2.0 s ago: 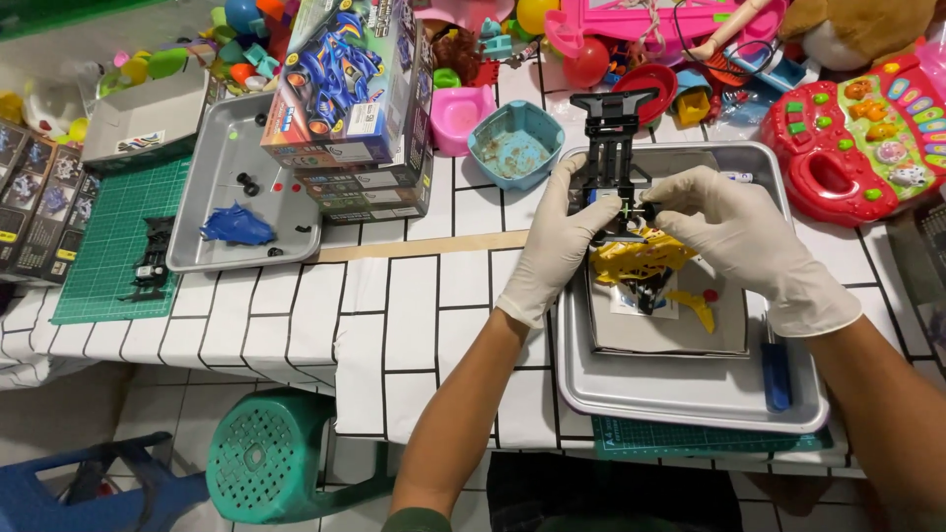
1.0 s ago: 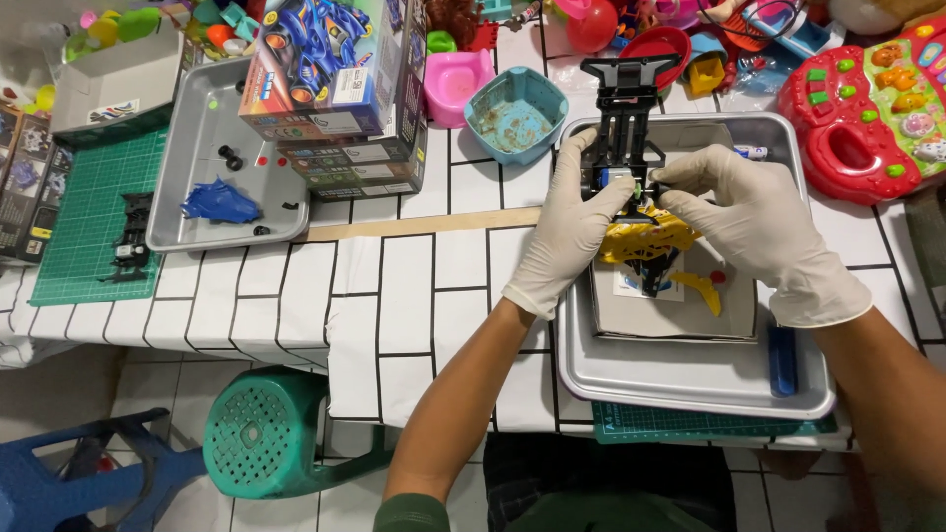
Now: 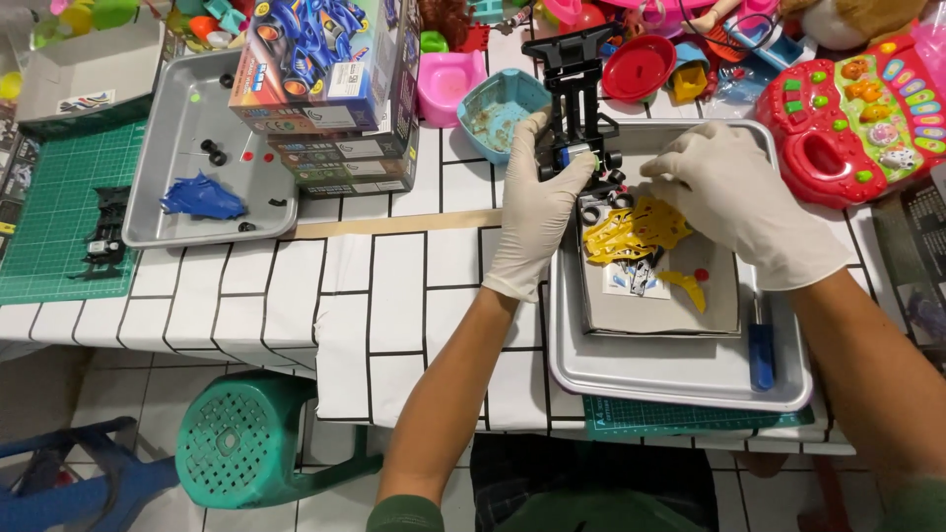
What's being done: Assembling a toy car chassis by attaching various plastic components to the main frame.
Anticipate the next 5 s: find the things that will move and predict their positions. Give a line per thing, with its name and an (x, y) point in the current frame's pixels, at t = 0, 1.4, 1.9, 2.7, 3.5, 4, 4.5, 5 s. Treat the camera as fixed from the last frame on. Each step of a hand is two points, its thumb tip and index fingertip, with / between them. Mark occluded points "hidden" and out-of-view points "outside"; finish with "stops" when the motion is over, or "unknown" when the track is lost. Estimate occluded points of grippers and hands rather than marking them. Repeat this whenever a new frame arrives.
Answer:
black toy car chassis: (575, 111) (591, 117) (596, 119) (618, 124) (632, 131) (632, 128) (622, 134) (621, 151)
small black wheel: hidden (638, 170) (639, 176) (668, 146) (671, 123) (673, 121) (674, 128) (671, 133)
left hand: (588, 154)/(557, 110) (601, 162)/(578, 131) (607, 168)/(578, 132) (632, 192)/(601, 138) (650, 201)/(622, 147) (644, 194)/(612, 146) (635, 182)/(614, 202) (629, 174)/(589, 216)
right hand: (652, 190)/(645, 170) (650, 176)/(642, 156) (650, 186)/(648, 160) (672, 160)/(671, 124) (695, 143)/(687, 115) (687, 137)/(690, 111) (631, 211)/(673, 100) (647, 206)/(670, 103)

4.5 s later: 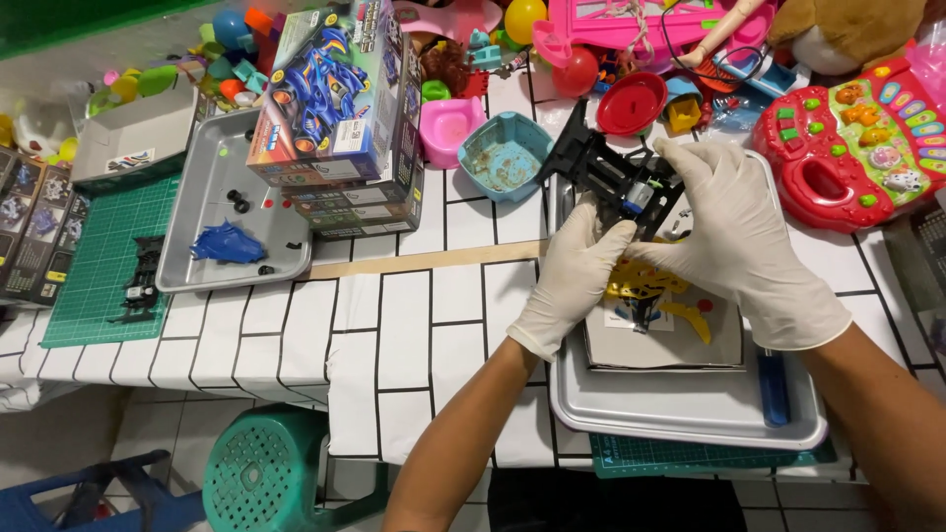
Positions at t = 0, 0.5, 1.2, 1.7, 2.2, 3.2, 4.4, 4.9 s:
black toy car chassis: (612, 174) (613, 191) (614, 190) (516, 158) (521, 161) (626, 191) (629, 263) (630, 241)
small black wheel: (662, 167) (660, 171) (661, 169) (563, 134) (563, 138) hidden hidden hidden
small black wheel: hidden hidden hidden (600, 225) (601, 248) (695, 168) (712, 164) (659, 185)
yellow car body shell: (646, 276) (646, 276) (646, 276) (646, 276) (633, 301) (656, 309) stops
left hand: (628, 220)/(608, 240) (621, 212)/(586, 254) (622, 212)/(592, 254) (528, 176)/(520, 213) (536, 179)/(538, 210) (626, 245)/(631, 203) (612, 208)/(617, 220) (604, 200)/(614, 199)
right hand: (628, 247)/(659, 141) (644, 241)/(656, 144) (636, 241)/(654, 149) (641, 228)/(624, 221) (605, 261)/(591, 238) (710, 170)/(687, 151) (714, 177)/(700, 140) (667, 196)/(666, 167)

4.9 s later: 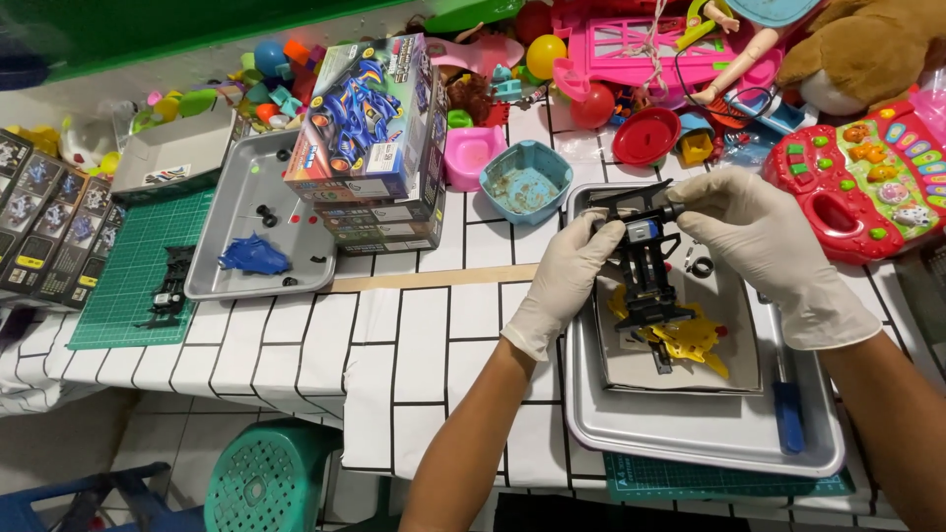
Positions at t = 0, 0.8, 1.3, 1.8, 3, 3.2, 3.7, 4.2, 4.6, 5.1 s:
black toy car chassis: (645, 263) (664, 229) (670, 234) (668, 232) (666, 231) (659, 227) (652, 197) stops
small black wheel: (673, 211) (671, 188) (675, 197) (673, 195) (665, 197) (647, 191) (650, 156) (654, 157) (656, 156) (647, 160)
left hand: (620, 223)/(630, 223) (638, 235)/(645, 203) (641, 238)/(651, 203) (641, 241)/(643, 206) (634, 238)/(632, 209) (610, 226)/(617, 202) (600, 211)/(604, 196) (589, 217)/(598, 195) (550, 204)/(573, 188) (533, 195)/(544, 178)
right hand: (680, 221)/(680, 194) (637, 268)/(665, 163) (646, 266)/(670, 169) (641, 268)/(672, 166) (635, 270)/(667, 160) (650, 262)/(685, 146) (654, 246)/(670, 191) stops

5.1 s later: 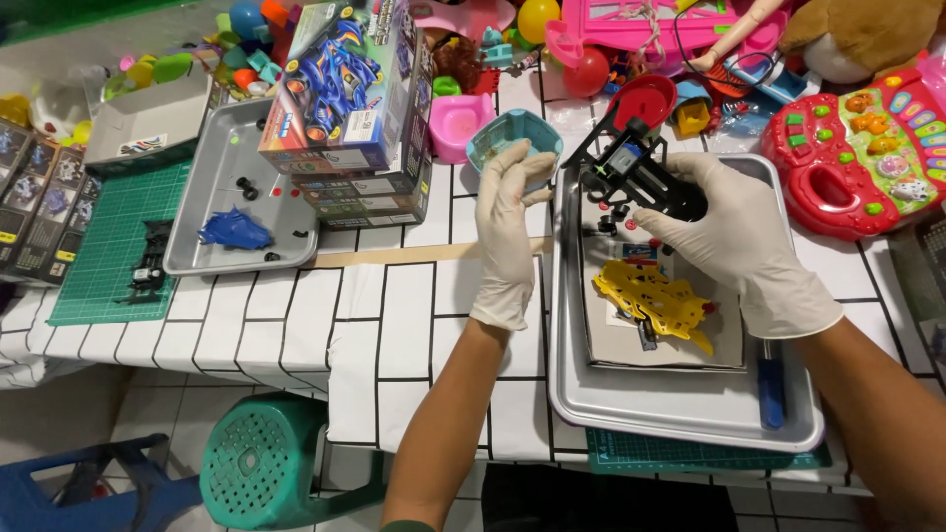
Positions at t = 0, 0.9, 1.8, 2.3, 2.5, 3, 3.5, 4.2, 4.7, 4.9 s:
black toy car chassis: (639, 171) (584, 177) (681, 208) (632, 249) (566, 199) (570, 199) (553, 191) stops
small black wheel: (591, 180) (535, 174) (676, 264) (656, 292) (605, 225) (605, 232) (595, 225) stops
small black wheel: (637, 129) (577, 126) (589, 227) (595, 277) hidden hidden hidden hidden hidden hidden
left hand: (515, 166)/(528, 148) (569, 183)/(562, 164) (559, 186)/(639, 189) (623, 228)/(622, 196) (546, 185)/(533, 161) (552, 181)/(540, 149) (534, 174)/(518, 150) stops
right hand: (641, 220)/(664, 164) (665, 203)/(634, 182) (708, 152)/(700, 124) (713, 153)/(679, 133) (640, 221)/(635, 200) (632, 220)/(629, 206) (646, 222)/(624, 212) (671, 202)/(657, 193) (646, 225)/(623, 221) (674, 193)/(659, 190)

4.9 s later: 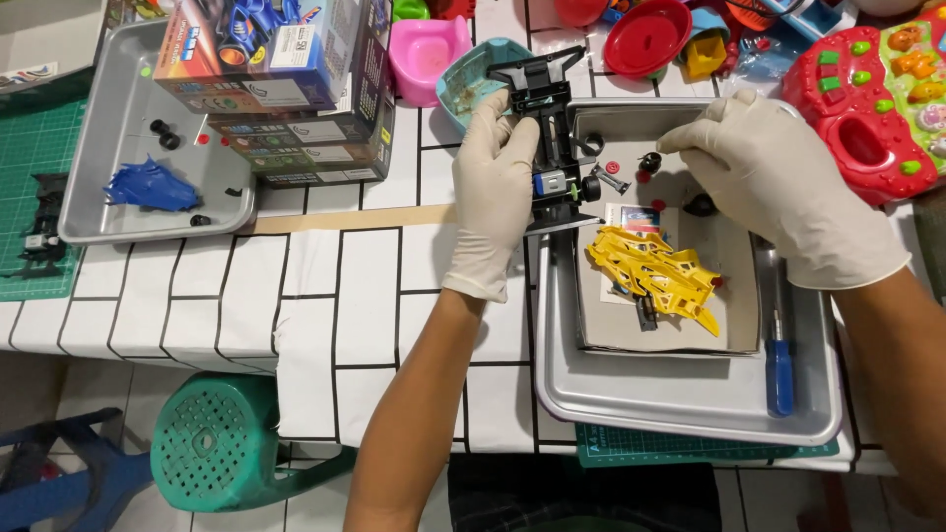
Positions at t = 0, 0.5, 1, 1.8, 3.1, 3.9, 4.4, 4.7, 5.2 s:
black toy car chassis: (547, 145) (569, 154) (591, 173) (622, 216) (625, 229) (639, 226) (640, 227) (629, 216) (624, 228)
small black wheel: (590, 188) (606, 202) (627, 220) (650, 252) (652, 280) (676, 264) (672, 269) (663, 266) (653, 277)
left hand: (528, 122)/(507, 90) (550, 132)/(535, 97) (583, 147)/(558, 115) (609, 186)/(642, 139) (636, 169)/(642, 162) (624, 206)/(661, 146) (621, 207)/(662, 127) (615, 197)/(645, 109) (615, 170)/(643, 119)
right hand: (687, 147)/(668, 144) (695, 181)/(683, 178) (685, 142)/(681, 131) (664, 162)/(666, 140) (656, 168)/(651, 155) (659, 166)/(656, 162) (644, 177)/(631, 172) (665, 151)/(656, 142) (643, 179)/(640, 169)

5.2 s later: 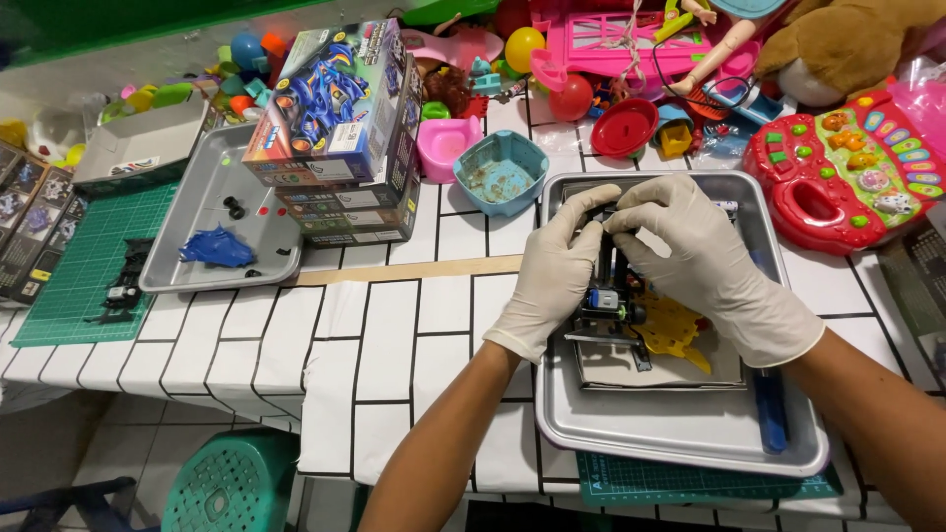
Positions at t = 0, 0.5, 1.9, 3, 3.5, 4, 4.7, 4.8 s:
black toy car chassis: (608, 272) (595, 253) (593, 242) (548, 231) (553, 233) (560, 238) stops
small black wheel: (636, 313) (615, 302) (611, 292) (579, 272) (580, 274) (585, 280) stops
yellow car body shell: (665, 325) (665, 325) (665, 325) (632, 303) (649, 302) stops
left hand: (596, 224)/(615, 184) (583, 207)/(588, 147) (564, 206)/(555, 172) (527, 191)/(525, 178) (532, 195)/(536, 186) (541, 200)/(546, 193) (548, 202)/(552, 197) (551, 203)/(552, 197)
right hand: (621, 232)/(616, 222) (631, 209)/(624, 195) (671, 231)/(669, 223) (592, 273)/(584, 258) (619, 255)/(616, 241) (640, 264)/(623, 260) (635, 255)/(625, 244) (627, 262)/(625, 255)

